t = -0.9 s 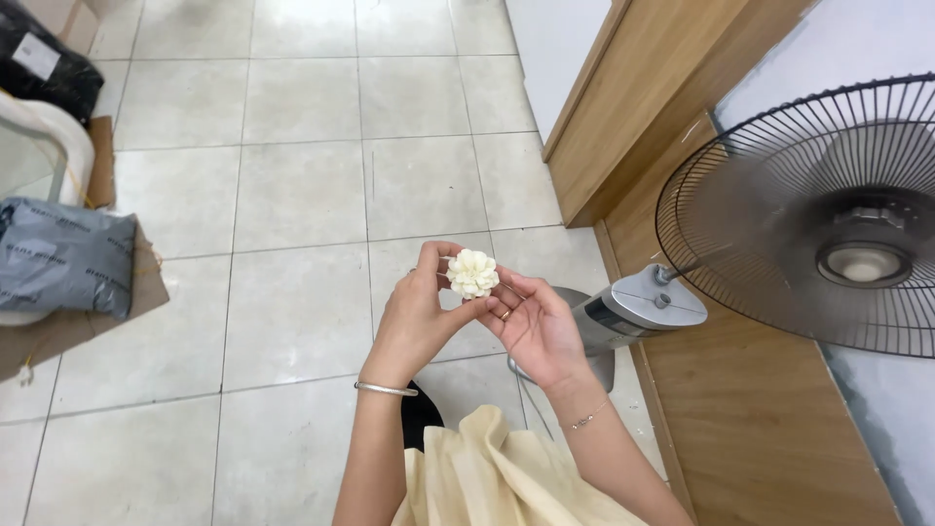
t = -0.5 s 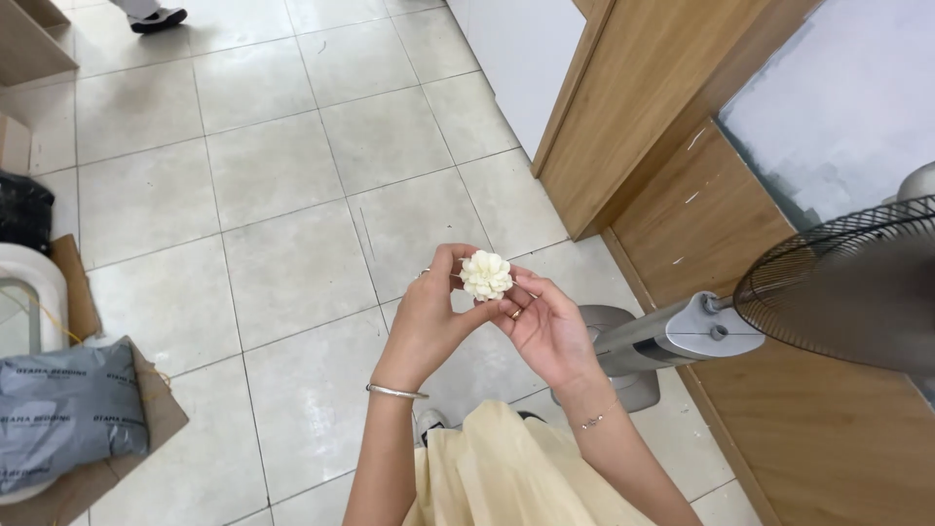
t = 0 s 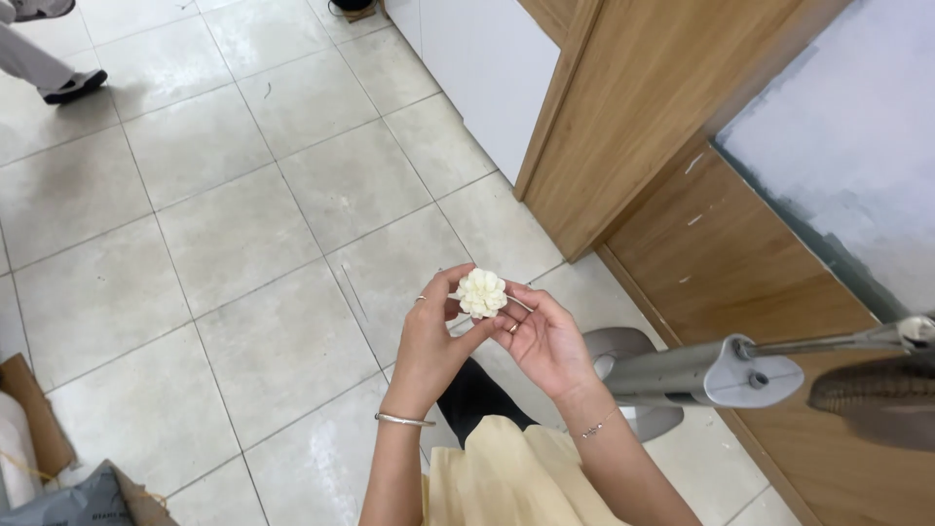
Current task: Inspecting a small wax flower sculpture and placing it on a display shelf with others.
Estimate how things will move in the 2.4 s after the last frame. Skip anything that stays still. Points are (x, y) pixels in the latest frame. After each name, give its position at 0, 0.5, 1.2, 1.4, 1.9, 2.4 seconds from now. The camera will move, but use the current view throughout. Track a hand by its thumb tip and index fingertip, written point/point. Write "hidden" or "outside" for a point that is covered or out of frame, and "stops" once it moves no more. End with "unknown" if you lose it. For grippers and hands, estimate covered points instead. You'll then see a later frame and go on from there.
cream wax flower: (481, 292) (442, 103) outside outside outside (534, 10)
left hand: (501, 321)/(472, 269) (454, 116)/(433, 70) outside outside outside outside
right hand: (526, 288)/(503, 281) (476, 110)/(458, 107) outside outside outside (541, 8)/(540, 14)

